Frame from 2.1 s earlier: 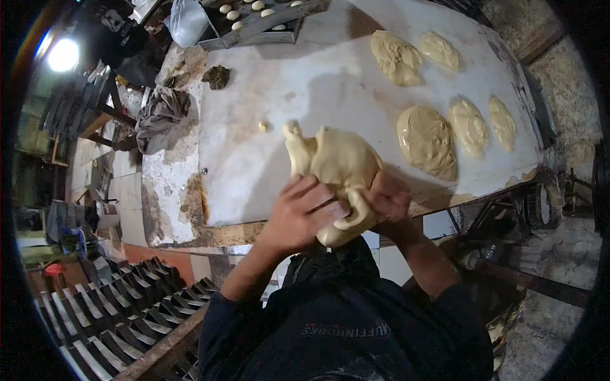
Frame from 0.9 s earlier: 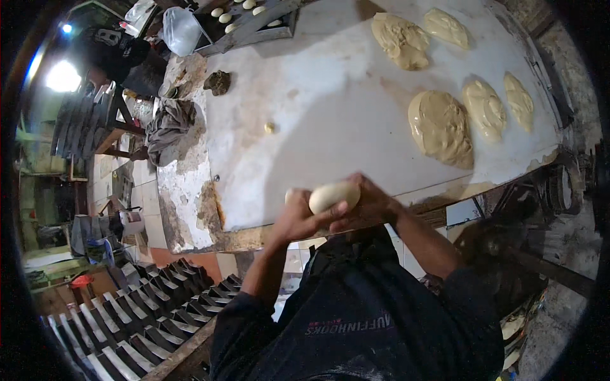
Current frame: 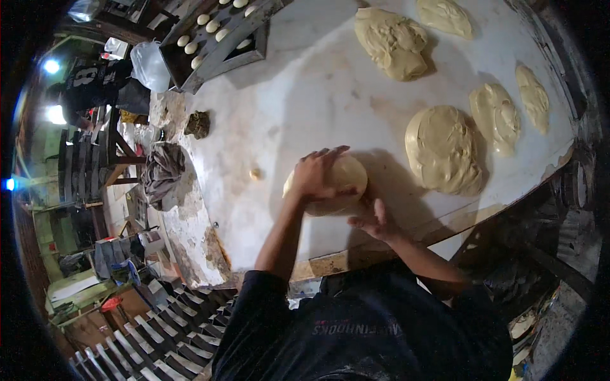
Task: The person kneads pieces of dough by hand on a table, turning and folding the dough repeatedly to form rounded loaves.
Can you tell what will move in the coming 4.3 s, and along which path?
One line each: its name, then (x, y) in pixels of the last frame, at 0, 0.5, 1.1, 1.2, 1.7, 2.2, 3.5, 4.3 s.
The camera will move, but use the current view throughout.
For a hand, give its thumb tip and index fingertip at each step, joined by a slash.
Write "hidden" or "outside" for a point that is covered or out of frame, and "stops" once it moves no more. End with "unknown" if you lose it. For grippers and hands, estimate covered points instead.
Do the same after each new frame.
pale yellow dough piece: (341, 178) (307, 286) (338, 202) (341, 171) (341, 171) (324, 231) (475, 170) (561, 122)
pale yellow dough piece: (443, 150) (443, 150) (443, 150) (443, 150) (443, 150) (443, 150) (443, 150) (455, 160)
left hand: (344, 181)/(341, 153) (329, 270)/(326, 256) (328, 185)/(309, 179) (321, 153)/(300, 140) (329, 203)/(304, 164) (333, 242)/(324, 205) (478, 194)/(452, 152) (478, 120)/(470, 93)
right hand: (352, 201)/(364, 168) (329, 268)/(325, 237) (343, 182)/(350, 155) (329, 132)/(339, 115) (326, 162)/(324, 163) (329, 209)/(336, 200) (497, 163)/(481, 154) (545, 135)/(540, 137)

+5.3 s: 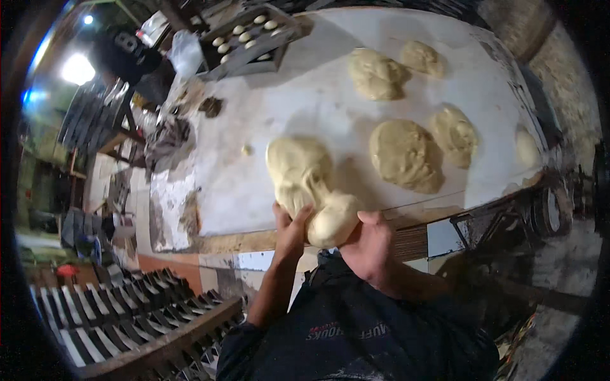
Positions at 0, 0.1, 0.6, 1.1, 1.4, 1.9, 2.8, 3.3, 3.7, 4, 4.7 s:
pale yellow dough piece: (307, 186) (293, 188) (295, 171) (291, 223) (298, 203) (305, 173) (309, 192) (315, 166) (321, 163) (307, 215) (325, 170)
left hand: (306, 203)/(293, 189) (284, 214)/(278, 208) (306, 174)/(294, 140) (311, 267)/(307, 248) (285, 236)/(273, 214) (265, 169)/(251, 151) (312, 228)/(299, 202) (289, 150)/(275, 151) (327, 173)/(315, 151) (329, 220)/(322, 221) (309, 147)/(293, 155)
right hand: (367, 219)/(352, 202) (353, 195)/(327, 183) (325, 196)/(330, 179) (306, 245)/(295, 232) (303, 218)/(298, 197) (340, 159)/(350, 136) (321, 230)/(316, 200) (324, 155)/(339, 136) (317, 171)/(321, 160) (321, 235)/(310, 219) (335, 146)/(344, 137)

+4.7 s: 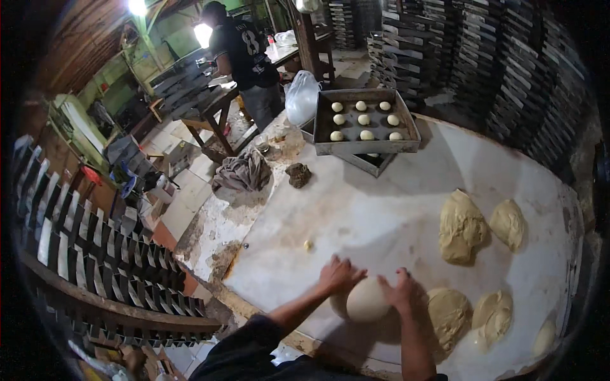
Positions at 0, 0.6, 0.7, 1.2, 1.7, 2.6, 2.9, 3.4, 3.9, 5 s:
pale yellow dough piece: (366, 299) (348, 326) (329, 341) (363, 337) (376, 294) (360, 328) (370, 305) (360, 308) (346, 308) (337, 322)
left hand: (365, 274)/(347, 269) (343, 337)/(353, 326) (333, 351)/(343, 340) (347, 368)/(350, 354) (392, 289)/(391, 269) (353, 368)/(349, 351) (367, 286)/(356, 277) (357, 314)/(350, 286) (347, 318)/(352, 289) (336, 324)/(332, 305)
right hand: (388, 282)/(401, 279) (352, 331)/(355, 318) (336, 347)/(340, 333) (352, 370)/(354, 348) (394, 305)/(400, 295) (349, 369)/(361, 348) (379, 284)/(391, 284) (365, 284)/(363, 280) (357, 302)/(361, 296) (378, 314)/(367, 312)

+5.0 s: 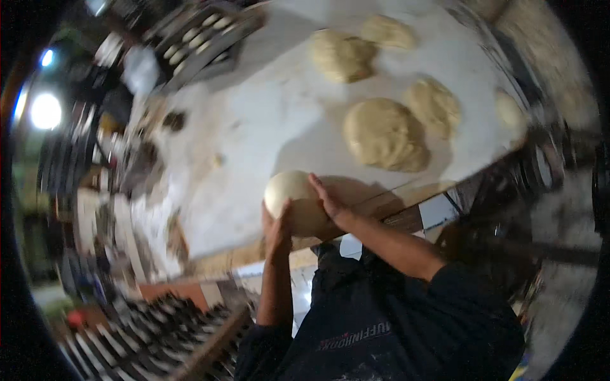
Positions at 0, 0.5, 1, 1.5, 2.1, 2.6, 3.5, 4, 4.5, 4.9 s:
pale yellow dough piece: (295, 202) (493, 110) (490, 114) stops
pale yellow dough piece: (434, 107) (434, 107) (436, 103) (436, 93) (430, 97) (467, 93) (453, 121) (467, 118) (440, 113) (446, 120)
left hand: (289, 199)/(276, 190) (500, 103)/(485, 92) (432, 142)/(431, 126) (420, 85)/(420, 58) (451, 116)/(436, 102) (474, 135)/(473, 124) (468, 137)/(455, 118) (485, 155)/(471, 138) (425, 96)/(414, 78) (456, 133)/(443, 116)
right hand: (320, 164)/(313, 175) (507, 110)/(495, 110) (456, 149)/(454, 141) (447, 86)/(444, 84) (437, 119)/(426, 106) (472, 129)/(474, 119) (455, 143)/(448, 122) (482, 156)/(476, 138) (458, 112)/(462, 105) (454, 131)/(446, 118)

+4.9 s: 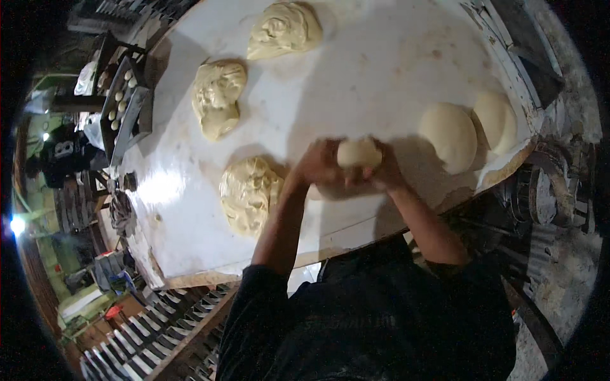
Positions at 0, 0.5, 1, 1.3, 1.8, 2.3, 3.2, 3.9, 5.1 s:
pale yellow dough piece: (356, 160) (352, 197) (348, 156) (364, 147) (348, 198) (355, 172) (344, 143) (326, 180) (460, 55)
left hand: (356, 191)/(351, 155) (357, 251)/(344, 216) (321, 129)/(300, 119) (376, 160)/(364, 114) (349, 232)/(343, 209) (345, 193)/(336, 177) (349, 153)/(340, 115) (340, 198)/(309, 172) (439, 64)/(423, 47)
right hand: (350, 190)/(354, 159) (365, 235)/(367, 207) (369, 121)/(381, 106) (365, 159)/(378, 136) (348, 222)/(349, 188) (357, 189)/(359, 166) (347, 127)/(348, 113) (319, 168)/(320, 159) (474, 47)/(480, 49)

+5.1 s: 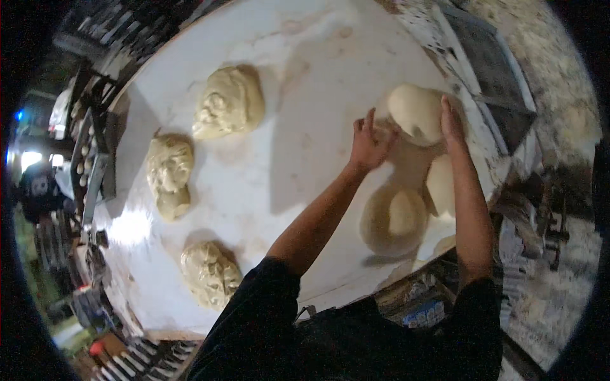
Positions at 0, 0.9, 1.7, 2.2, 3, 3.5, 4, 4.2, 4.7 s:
pale yellow dough piece: (210, 273) (207, 268) (205, 283) (201, 298) (231, 259) (237, 330) (267, 273) (251, 246) (250, 316)
left hand: (390, 135)/(374, 113) (227, 298)/(230, 290) (235, 294)/(222, 277) (244, 334)/(235, 329) (241, 271)/(228, 241) (245, 339)/(234, 325) (240, 259)/(231, 248) (244, 226)/(227, 203) (269, 336)/(271, 312)
right hand: (434, 103)/(441, 101) (253, 281)/(247, 279) (229, 296)/(217, 275) (250, 324)/(240, 321) (234, 271)/(246, 239) (241, 353)/(241, 333) (269, 259)/(281, 238) (271, 246)/(283, 224) (254, 335)/(245, 313)

